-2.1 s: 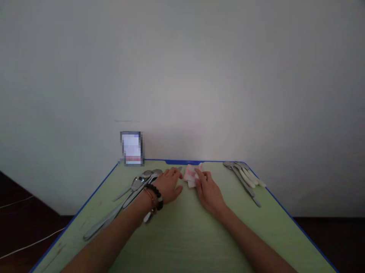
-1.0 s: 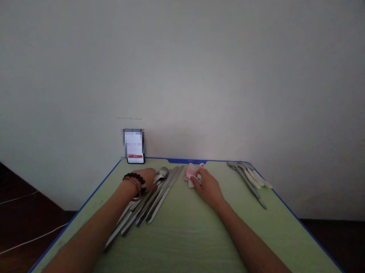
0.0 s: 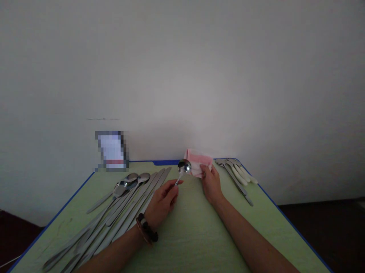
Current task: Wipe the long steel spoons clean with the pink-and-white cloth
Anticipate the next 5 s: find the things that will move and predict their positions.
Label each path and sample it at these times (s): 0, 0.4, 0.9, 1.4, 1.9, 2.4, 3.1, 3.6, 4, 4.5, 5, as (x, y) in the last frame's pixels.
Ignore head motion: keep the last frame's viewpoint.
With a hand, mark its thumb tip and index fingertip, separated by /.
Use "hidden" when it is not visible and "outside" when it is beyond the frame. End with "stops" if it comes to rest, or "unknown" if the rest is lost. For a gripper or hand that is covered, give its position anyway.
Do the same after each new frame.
pink-and-white cloth: (198, 163) (194, 173) (189, 174) (196, 172) (193, 175) (189, 174) (190, 175) (191, 177) (192, 175) (187, 180) (199, 170)
long steel spoon with round bowl: (178, 180) (182, 185) (179, 183) (187, 187) (183, 189) (181, 183) (182, 188) (184, 188) (184, 188) (181, 191) (188, 188)
left hand: (179, 186)/(182, 182) (183, 189)/(184, 193) (180, 186)/(181, 193) (183, 193)/(185, 203) (182, 194)/(183, 199) (180, 190)/(181, 196) (181, 194)/(181, 200) (183, 193)/(184, 203) (183, 194)/(185, 202) (183, 193)/(185, 201) (185, 198)/(188, 204)
right hand: (201, 166)/(199, 163) (201, 167)/(199, 169) (195, 166)/(189, 167) (193, 166)/(192, 165) (190, 167)/(191, 169) (201, 162)/(190, 164) (188, 171)/(188, 173) (190, 171)/(187, 170) (193, 165)/(189, 169) (188, 167)/(183, 173) (199, 161)/(196, 163)

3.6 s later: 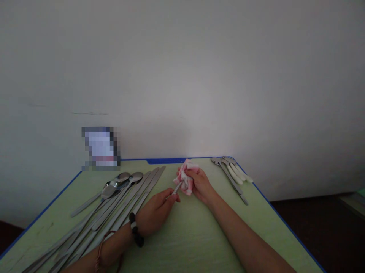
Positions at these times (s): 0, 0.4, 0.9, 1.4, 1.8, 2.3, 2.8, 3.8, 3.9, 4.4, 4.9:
pink-and-white cloth: (185, 177) (186, 175) (181, 180) (194, 169) (187, 172) (189, 172) (191, 172) (192, 171) (190, 172) stops
left hand: (176, 194)/(178, 203) (177, 194)/(178, 203) (176, 194)/(178, 201) (179, 199)/(182, 205) (176, 193)/(177, 204) (179, 201)/(174, 215) (178, 201)/(171, 219) (179, 208)/(171, 224) (177, 205)/(168, 222) (180, 202)/(172, 225) (170, 192)/(164, 210)
right hand: (185, 170)/(181, 169) (187, 164)/(184, 168) (182, 167)/(177, 172) (194, 160)/(191, 162) (189, 163)/(184, 167) (192, 161)/(187, 163) (193, 160)/(190, 164) (193, 161)/(192, 161) (190, 163)/(190, 160) (189, 162)/(183, 164) (189, 164)/(187, 162)

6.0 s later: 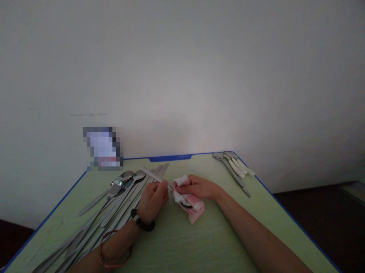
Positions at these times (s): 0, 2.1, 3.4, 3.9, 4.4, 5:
pink-and-white cloth: (188, 199) hidden (198, 163) (182, 177) (183, 174) (189, 167)
long steel spoon with round bowl: (168, 187) (179, 181) (188, 181) (183, 176) (183, 174) (183, 181)
left hand: (169, 179)/(162, 196) (176, 187)/(176, 203) (183, 196)/(180, 209) (182, 193)/(180, 205) (181, 190)/(180, 202) (180, 197)/(181, 204)

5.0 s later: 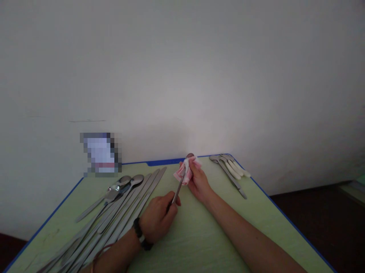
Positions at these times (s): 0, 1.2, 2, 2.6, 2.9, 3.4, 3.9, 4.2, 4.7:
left hand: (177, 200)/(179, 207) (178, 198)/(181, 201) (178, 198)/(181, 201) (177, 197)/(180, 195) (176, 196)/(180, 193) (178, 197)/(181, 193) (177, 196)/(179, 196) (179, 197)/(182, 197) (180, 202)/(182, 207)
right hand: (190, 159)/(185, 160) (189, 160)/(184, 166) (186, 163)/(183, 166) (186, 170)/(186, 160) (187, 163)/(185, 163) (191, 161)/(184, 167) (184, 165)/(181, 164) (190, 160)/(186, 160) (195, 157)/(189, 160)

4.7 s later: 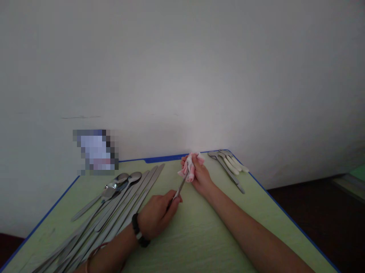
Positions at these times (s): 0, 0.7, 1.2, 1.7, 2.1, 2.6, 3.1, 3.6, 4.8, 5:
pink-and-white cloth: (190, 167) (185, 172) (178, 178) (175, 180) (178, 180) (178, 179) (182, 169) stops
long steel spoon with round bowl: (182, 184) (181, 183) (176, 173) (173, 167) (176, 176) (176, 182) (179, 187) (175, 184) stops
left hand: (179, 198)/(181, 203) (180, 201)/(181, 203) (176, 192)/(175, 200) (173, 188)/(174, 196) (177, 195)/(172, 208) (181, 200)/(173, 210) (180, 204)/(170, 217) (175, 194)/(180, 196) (174, 195)/(177, 178) (175, 195)/(178, 178)
right hand: (193, 153)/(187, 156) (186, 157)/(181, 163) (176, 163)/(170, 174) (168, 175)/(162, 179) (177, 164)/(170, 171) (176, 165)/(171, 171) (188, 155)/(180, 159) (181, 162)/(180, 160) stops

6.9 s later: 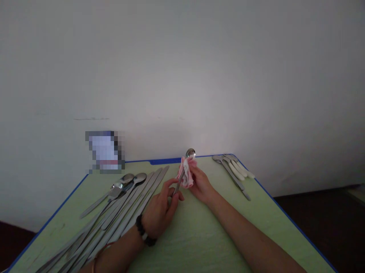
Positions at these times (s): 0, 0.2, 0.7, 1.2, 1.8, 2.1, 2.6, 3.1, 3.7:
pink-and-white cloth: (186, 171) (191, 168) (189, 170) (190, 168) (196, 165) (187, 175) (193, 167) (195, 166) (186, 172)
long steel spoon with round bowl: (181, 180) (185, 184) (183, 188) (183, 180) (188, 176) (186, 187) (187, 180) (184, 183) (181, 184)
left hand: (178, 194)/(180, 181) (181, 199)/(186, 185) (178, 202)/(185, 186) (177, 195)/(182, 184) (182, 195)/(181, 188) (191, 219)/(190, 211) (184, 193)/(180, 206) (180, 194)/(177, 205) (182, 198)/(177, 207)
right hand: (189, 161)/(184, 161) (197, 158)/(191, 159) (193, 159)/(188, 161) (198, 157)/(192, 158) (199, 155)/(194, 157) (190, 162)/(183, 166) (199, 160)/(187, 159) (201, 156)/(191, 156) (185, 163)/(180, 168)

